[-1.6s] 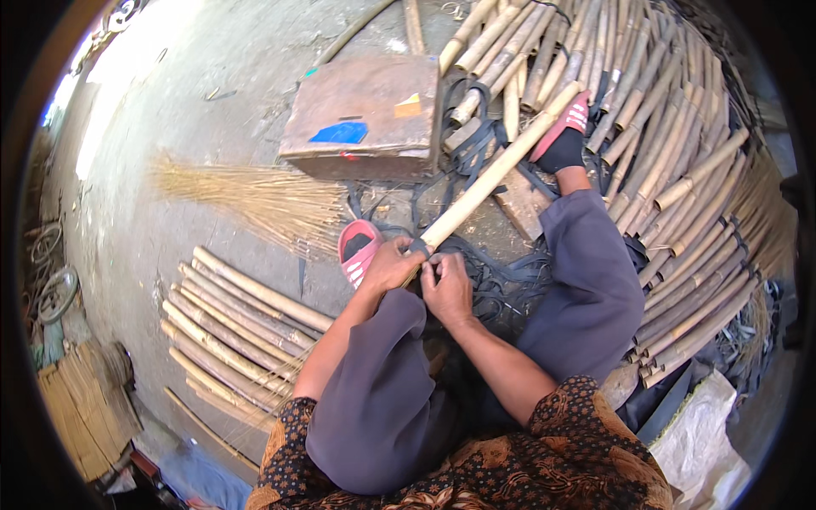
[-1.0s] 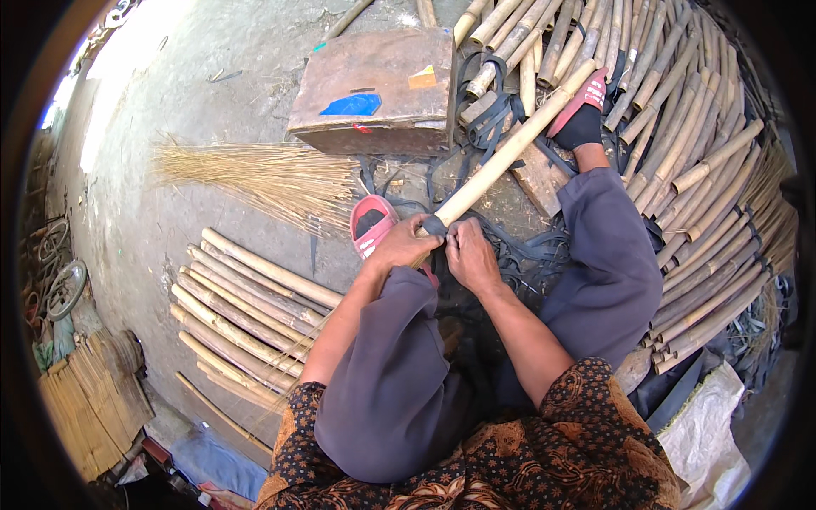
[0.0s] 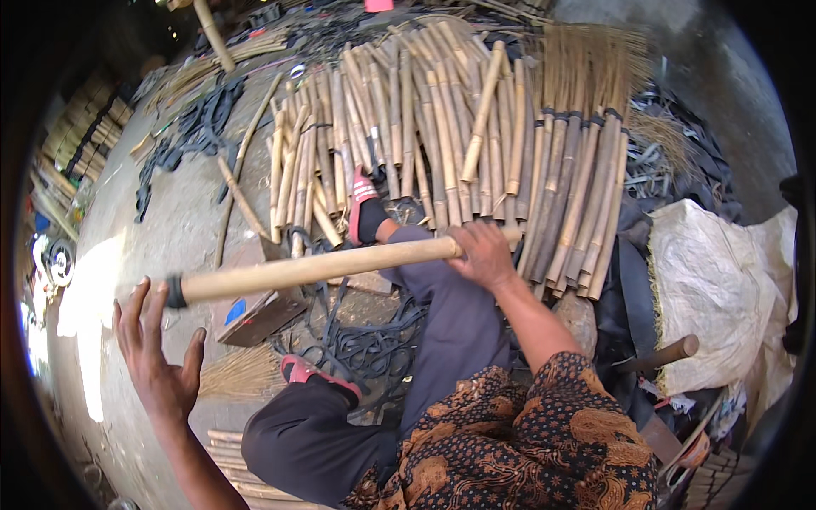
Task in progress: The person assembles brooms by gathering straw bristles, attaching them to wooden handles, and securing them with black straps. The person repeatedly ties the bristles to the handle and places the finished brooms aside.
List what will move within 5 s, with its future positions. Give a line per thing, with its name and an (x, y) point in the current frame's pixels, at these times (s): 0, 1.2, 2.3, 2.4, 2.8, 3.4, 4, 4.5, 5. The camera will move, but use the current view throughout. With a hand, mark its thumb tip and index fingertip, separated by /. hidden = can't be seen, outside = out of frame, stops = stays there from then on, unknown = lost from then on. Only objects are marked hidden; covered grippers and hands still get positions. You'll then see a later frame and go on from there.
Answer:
small bunch of straw bristles: hidden hidden (239, 401) (234, 405) (225, 419) (256, 370) (190, 327) (138, 233) (162, 247)
left hand: (194, 341)/(176, 303) (224, 407)/(232, 401) (240, 396)/(249, 396) (237, 401)/(245, 399) (214, 409)/(218, 413) (276, 354)/(281, 352) (279, 370)/(263, 364) (221, 348)/(220, 352) (163, 280)/(171, 278)
right hand: (447, 258)/(454, 231) (381, 262)/(382, 258) (397, 313)/(399, 306) (390, 313)/(393, 305) (309, 334)/(311, 331) (262, 378)/(269, 364) (211, 340)/(220, 339) (137, 251)/(136, 250) (206, 294)/(212, 289)

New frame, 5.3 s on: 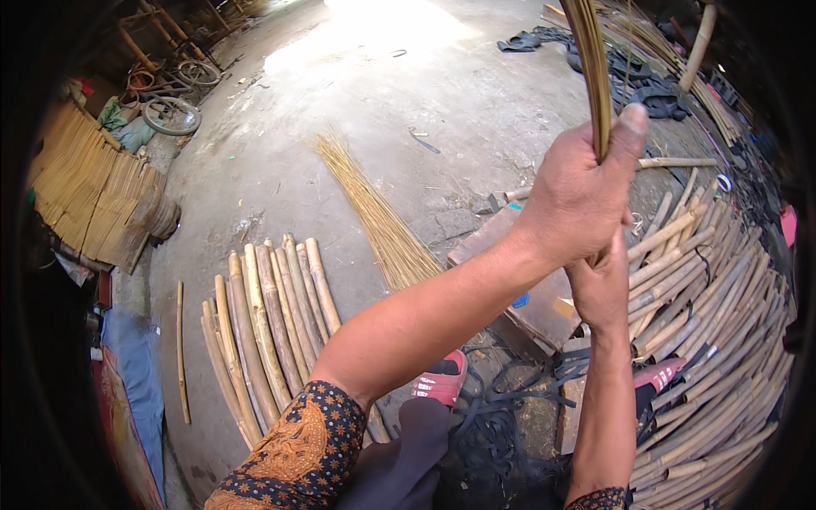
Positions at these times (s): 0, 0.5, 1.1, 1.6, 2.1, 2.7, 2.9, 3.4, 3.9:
small bunch of straw bristles: (592, 57) (610, 147) (431, 171) (518, 268) (535, 280) (491, 301) (558, 292) (708, 404) (696, 417)
bamboo handle: (329, 312) (329, 312) (329, 312) (334, 348) (356, 341) (371, 337) (374, 328) (545, 342) (517, 411)
left hand: (651, 123)/(625, 191) (631, 220)/(615, 241) (503, 226)/(508, 268) (375, 369)/(352, 366) (397, 387)/(385, 381) (414, 332)/(421, 331) (434, 340)/(437, 329) (433, 398)/(441, 374) (400, 414)/(409, 390)
right hand: (556, 233)/(575, 202) (546, 265)/(550, 266) (535, 318)/(541, 289) (493, 402)/(492, 407) (497, 408)/(492, 417) (450, 410)/(460, 401) (474, 411)/(474, 405) (592, 435)/(579, 427) (603, 441)/(593, 433)

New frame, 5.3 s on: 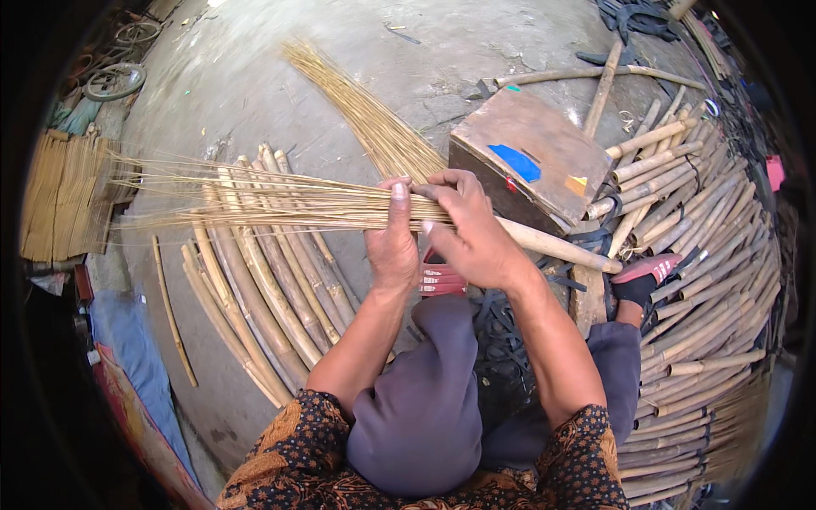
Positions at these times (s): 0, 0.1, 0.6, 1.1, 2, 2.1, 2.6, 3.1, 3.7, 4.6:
small bunch of straw bristles: (306, 201) (314, 201) (285, 204) (399, 312) (434, 302) (438, 308) (490, 294) (491, 295) (295, 351) (496, 298)
bamboo handle: (513, 233) (525, 237) (523, 236) (583, 252) (593, 255) stops
left hand: (400, 191)/(405, 179) (403, 193)/(408, 177) (396, 200)/(399, 175) (456, 301)/(442, 261) (495, 312)/(479, 308) (496, 315)/(483, 309) (496, 315)/(491, 297) (496, 314)/(490, 296) (491, 313)/(481, 292) (496, 319)/(489, 307)
right hand: (427, 213)/(429, 185) (435, 205)/(435, 188) (412, 220)/(416, 190) (461, 275)/(464, 269) (519, 287)/(503, 280) (520, 278)/(507, 275) (509, 274)/(507, 276) (505, 279)/(505, 275) (522, 291)/(524, 287) (545, 298)/(502, 278)

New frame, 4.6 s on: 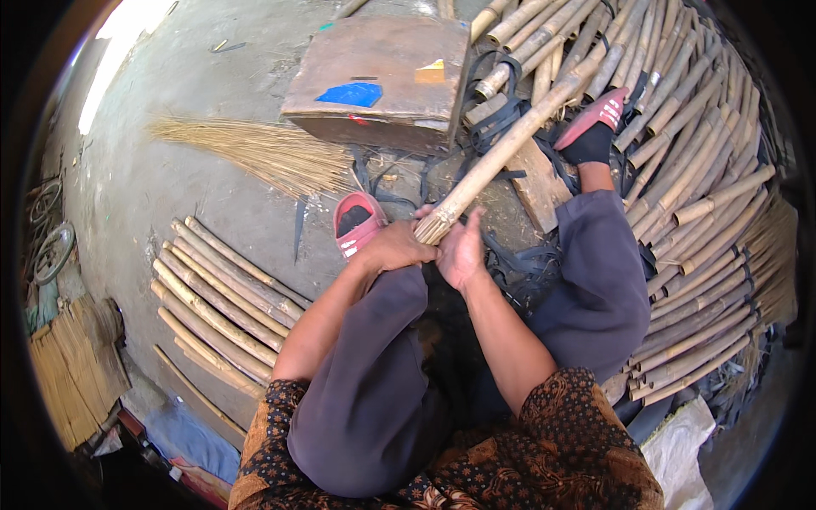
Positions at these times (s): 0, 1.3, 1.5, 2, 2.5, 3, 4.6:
small bunch of straw bristles: (427, 233) (308, 307) (308, 310) (307, 310) (360, 301) (295, 331) (264, 386)
bamboo handle: (513, 140) (497, 144) (497, 145) (495, 146) (550, 176) (514, 155) (500, 153)
black rubber strap: hidden (435, 212) (421, 215) (418, 224) (426, 264) (423, 232) (423, 243)
left hand: (435, 256)/(428, 245) (410, 234)/(398, 221) (409, 235)/(395, 210) (406, 231)/(401, 221) (434, 295)/(435, 287) (427, 253)/(411, 233) (423, 244)/(404, 239)
right hand: (482, 206)/(428, 209) (455, 234)/(445, 235) (434, 218)/(430, 232) (430, 232)/(425, 245) (435, 235)/(430, 223) (405, 209)/(427, 223) (453, 257)/(444, 275)

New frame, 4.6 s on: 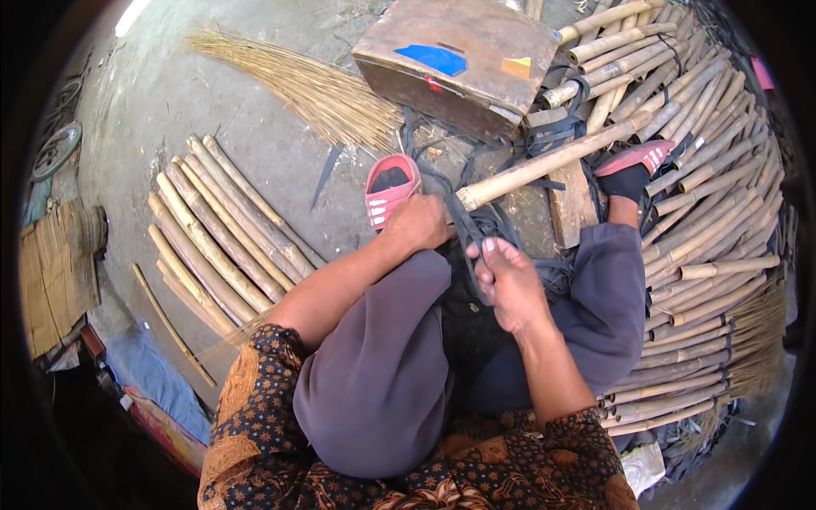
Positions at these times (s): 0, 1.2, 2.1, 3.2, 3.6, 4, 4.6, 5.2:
small bunch of straw bristles: (249, 331) (301, 274) (367, 275) (284, 297) (267, 308) (247, 320) (297, 282) (269, 306)
bamboo handle: (548, 162) (569, 184) (615, 197) (551, 164) (612, 190) (579, 160) (555, 169) (599, 170)
left hand: (450, 225)/(431, 215) (463, 234)/(444, 224) (459, 272)/(454, 256) (446, 225)/(431, 209) (462, 260)/(458, 247) (472, 237)/(451, 211) (453, 230)/(436, 207) (450, 244)/(443, 231)
right hand: (488, 245)/(475, 260) (446, 187)/(460, 204) (485, 238)/(485, 245) (480, 262)/(475, 277) (486, 251)/(486, 258) (492, 210)/(490, 204) (467, 216)/(457, 233) (493, 273)/(493, 271)

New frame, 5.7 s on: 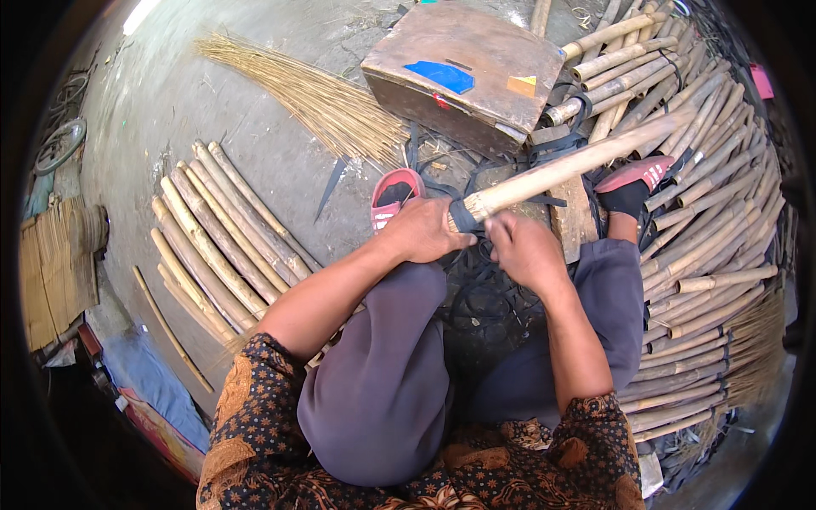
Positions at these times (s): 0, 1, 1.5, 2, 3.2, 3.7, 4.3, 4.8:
small bunch of straw bristles: (245, 339) (379, 269) (271, 323) (291, 307) (246, 353) (261, 343) hidden hidden
bamboo handle: (578, 162) (556, 190) (551, 175) (552, 171) (560, 176) stops
black rubber strap: (464, 217) (459, 239) (455, 227) stops
left hand: (473, 245)/(454, 218) (461, 264)/(456, 262) (456, 235)/(438, 218) (455, 229)/(433, 221) (464, 240)/(448, 221) (464, 239)/(446, 219) (465, 232)/(444, 213) (464, 235)/(442, 211)
right hand: (488, 215)/(489, 222) (473, 243)/(472, 251) (470, 236)/(461, 249) (487, 270)/(487, 294) (478, 207)/(480, 192) (480, 234)/(485, 236) (463, 245)/(478, 241) (469, 240)/(483, 237)

